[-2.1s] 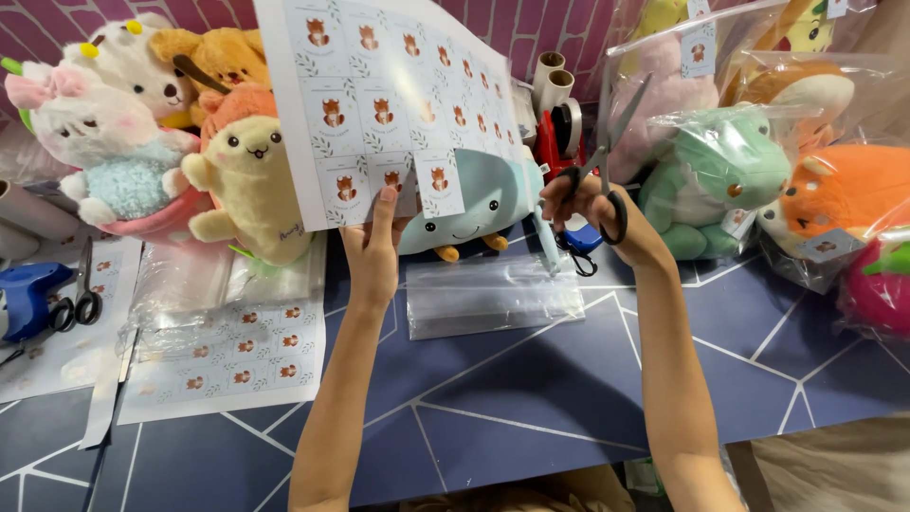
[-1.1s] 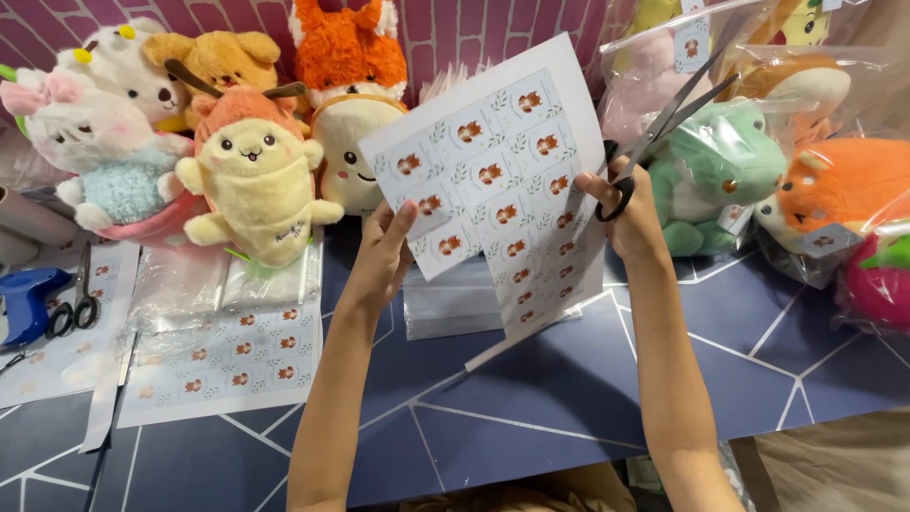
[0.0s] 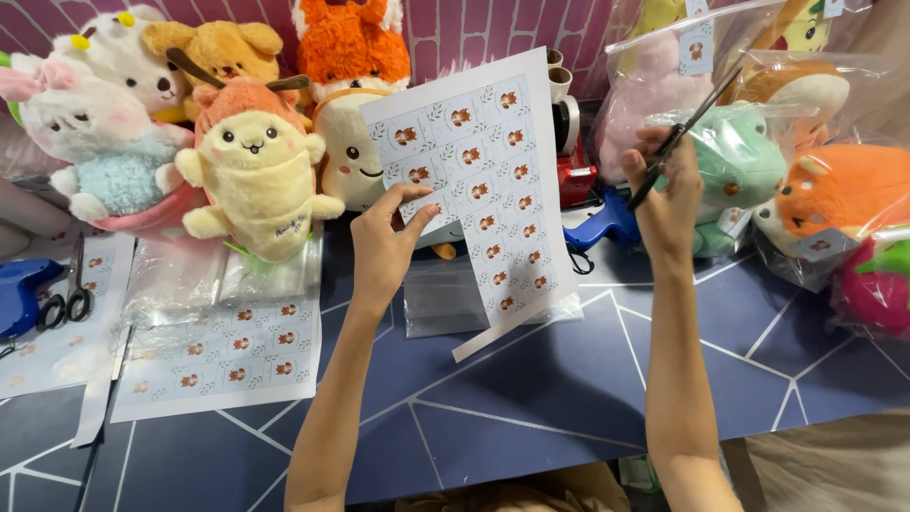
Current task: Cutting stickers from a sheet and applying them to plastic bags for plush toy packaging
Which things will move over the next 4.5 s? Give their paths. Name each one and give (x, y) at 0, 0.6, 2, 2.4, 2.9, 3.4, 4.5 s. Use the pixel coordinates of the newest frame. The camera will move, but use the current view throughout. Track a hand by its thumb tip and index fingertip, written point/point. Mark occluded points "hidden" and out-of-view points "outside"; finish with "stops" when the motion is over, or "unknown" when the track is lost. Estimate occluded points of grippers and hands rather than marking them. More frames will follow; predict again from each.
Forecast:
printed fox sticker sheet: (481, 185) (489, 182) (508, 163) stops
black-handled scissors: (671, 142) (493, 280) (488, 257) stops
left hand: (436, 205)/(431, 194) (438, 207)/(433, 196) (458, 221)/(455, 198) stops
right hand: (617, 148)/(637, 132) (497, 305)/(478, 325) (484, 296)/(458, 280) (487, 296)/(460, 281) (489, 295)/(463, 282) stops

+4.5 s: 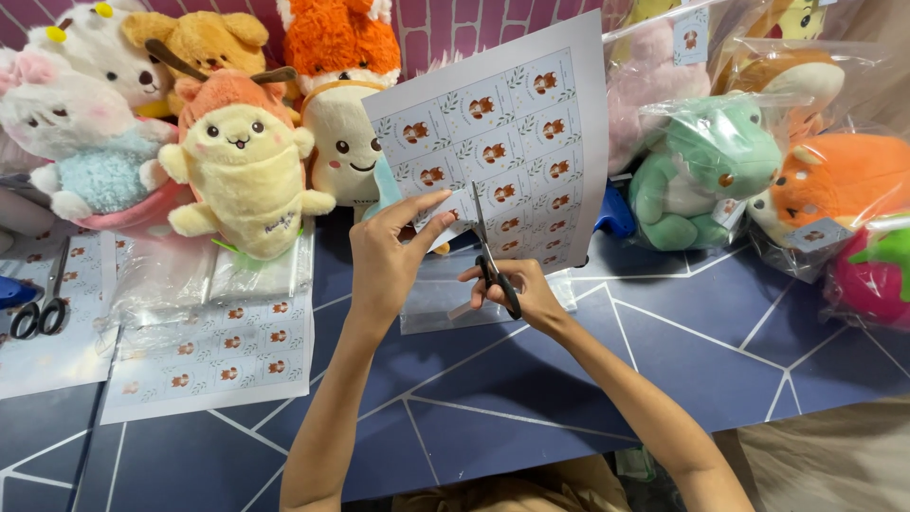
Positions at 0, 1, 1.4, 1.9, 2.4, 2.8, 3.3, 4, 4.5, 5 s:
right hand: (481, 291)/(461, 279) (481, 292)/(468, 290) (480, 291)/(477, 296) (481, 292)/(481, 300) (479, 291)/(481, 301) (477, 292)/(483, 302) (474, 291)/(484, 302) (471, 290)/(485, 303) stops

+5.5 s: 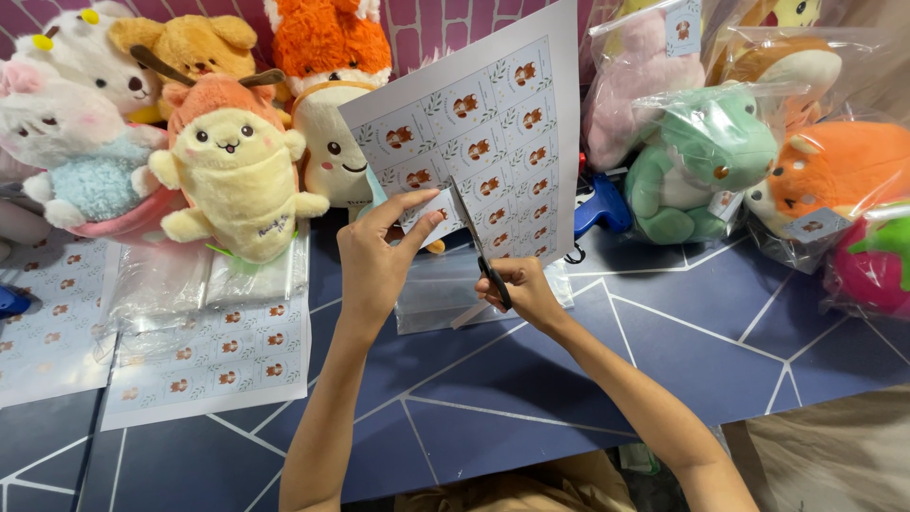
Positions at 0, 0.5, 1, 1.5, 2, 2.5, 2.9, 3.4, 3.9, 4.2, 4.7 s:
printed fox sticker sheet: (479, 151) (481, 151) (482, 151) (482, 152) (485, 152) (494, 149) (482, 166) (450, 191) (463, 189) (462, 198) (468, 207)
black-handled scissors: (475, 242) (477, 241) (477, 241) (479, 242) (478, 241) (485, 239) (475, 265) (612, 293) (684, 317) (669, 304) (670, 328)
small cut-out fox label: hidden hidden hidden hidden (444, 217) (426, 224) (419, 219) (393, 212) (399, 216) (399, 216) (407, 222)
left hand: (441, 213)/(437, 188) (441, 214)/(437, 188) (440, 214)/(438, 188) (440, 214)/(438, 188) (444, 219)/(442, 191) (423, 206)/(378, 166) (411, 195)/(411, 216) (392, 182)/(391, 203) (394, 193)/(390, 203) (395, 195)/(391, 203) (408, 198)/(403, 218)
right hand: (465, 284)/(487, 301) (466, 284)/(486, 300) (466, 284)/(486, 301) (466, 286)/(486, 301) (466, 282)/(489, 302) (468, 278)/(486, 296) (464, 293)/(484, 304) (598, 298)/(586, 278) (685, 335)/(695, 321) (676, 316)/(686, 306) (620, 262)/(621, 250)

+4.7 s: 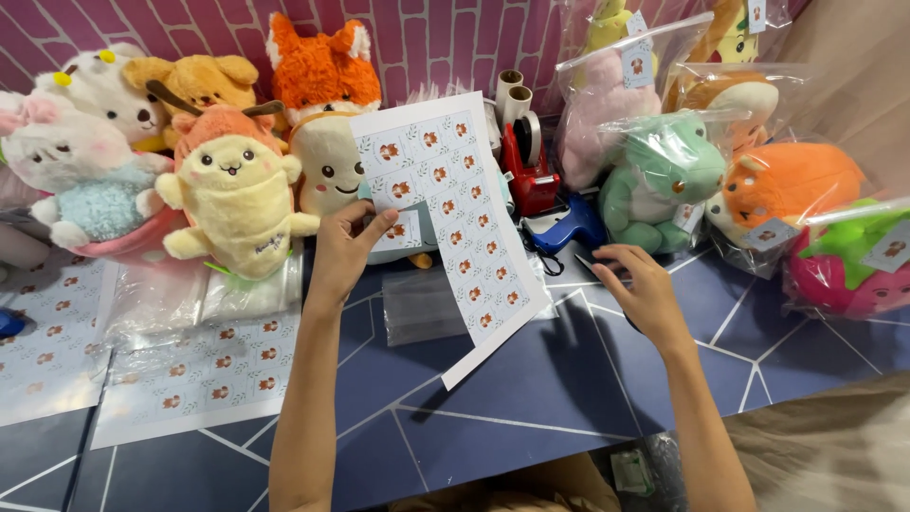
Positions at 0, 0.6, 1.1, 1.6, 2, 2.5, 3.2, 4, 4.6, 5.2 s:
printed fox sticker sheet: (452, 216) (478, 212) (505, 202) (490, 209) (524, 202) (525, 210) (498, 241) (413, 340) (350, 355) (307, 343)
small cut-out fox label: (397, 230) (404, 232) (391, 222) (369, 229) (414, 286) (425, 283) (421, 294) stops
stack of clear plastic bags: (250, 296) (250, 296) (250, 296) (250, 296) (250, 296) (250, 296) (250, 296) (237, 305) (233, 302) (227, 302)
left hand: (397, 208)/(393, 227) (403, 211)/(400, 230) (388, 212)/(391, 189) (360, 229)/(363, 211) (415, 289)/(417, 274) (427, 287)/(427, 270) (312, 286)/(305, 274) (263, 289)/(259, 286) stops
right hand: (593, 267)/(595, 257) (545, 205)/(528, 195) (560, 199)/(562, 191) (550, 208)/(551, 197) (585, 199)/(586, 190) (580, 205)/(579, 196) (547, 217)/(545, 208) (450, 287)/(442, 279) (376, 301)/(372, 287) (344, 291)/(342, 284)

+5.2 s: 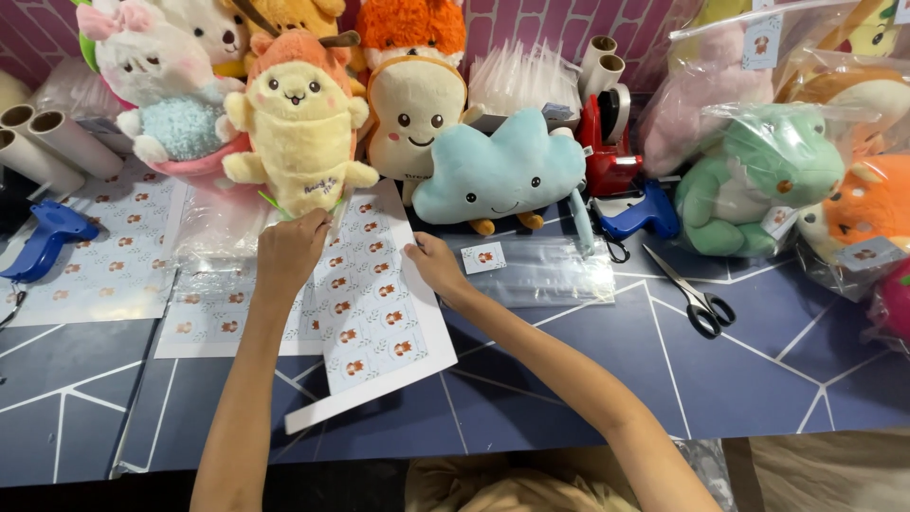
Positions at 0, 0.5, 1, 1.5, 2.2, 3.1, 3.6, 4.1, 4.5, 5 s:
printed fox sticker sheet: (363, 292) (358, 275) (356, 275) (347, 266) (353, 275) (356, 274) (351, 287) stops
left hand: (324, 227)/(322, 224) (327, 230)/(326, 224) (326, 230)/(324, 225) (326, 231)/(322, 225) (340, 227)/(330, 215) (341, 203)/(307, 175) (344, 213)/(309, 187) (480, 315)/(476, 241) (482, 297)/(481, 235) (485, 269)/(472, 247)
right hand: (405, 246)/(401, 238) (393, 223)/(401, 217) (388, 241)/(405, 233) (386, 223)/(398, 217) (411, 264)/(412, 244) (406, 287)/(407, 256) (480, 249)/(470, 228) (539, 305)/(544, 262) (547, 295)/(552, 260) (547, 296)/(550, 264)

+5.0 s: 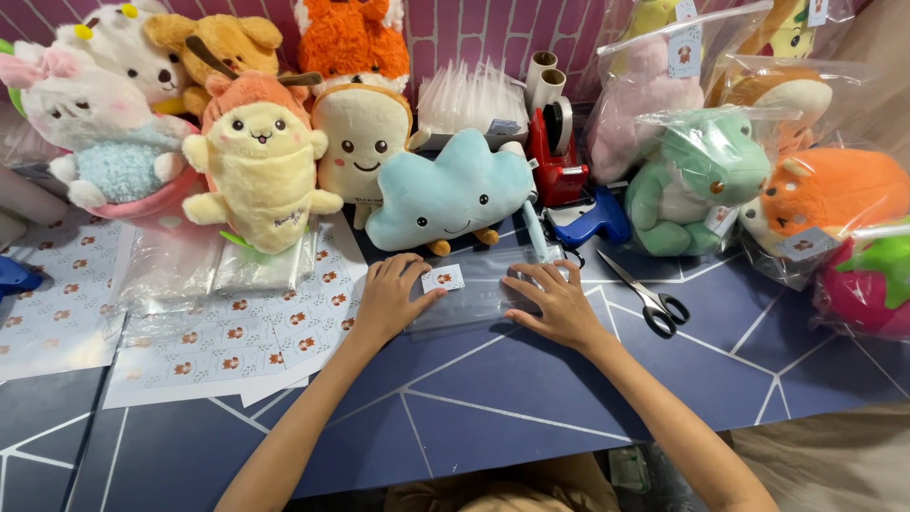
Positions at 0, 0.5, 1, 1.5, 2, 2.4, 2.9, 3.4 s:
small cut-out fox label: (444, 279) (469, 277) (486, 280) (489, 286) (474, 272) stops
left hand: (442, 291)/(429, 270) (456, 280)/(461, 270) (474, 270)/(486, 262) (482, 273)/(479, 258) (469, 266)/(467, 257) stops
right hand: (504, 314)/(504, 282) (511, 296)/(508, 277) (505, 288)/(501, 274) (499, 287)/(496, 286) (524, 251)/(521, 254) (573, 233)/(582, 214) (562, 234)/(579, 221) (572, 233)/(585, 217)

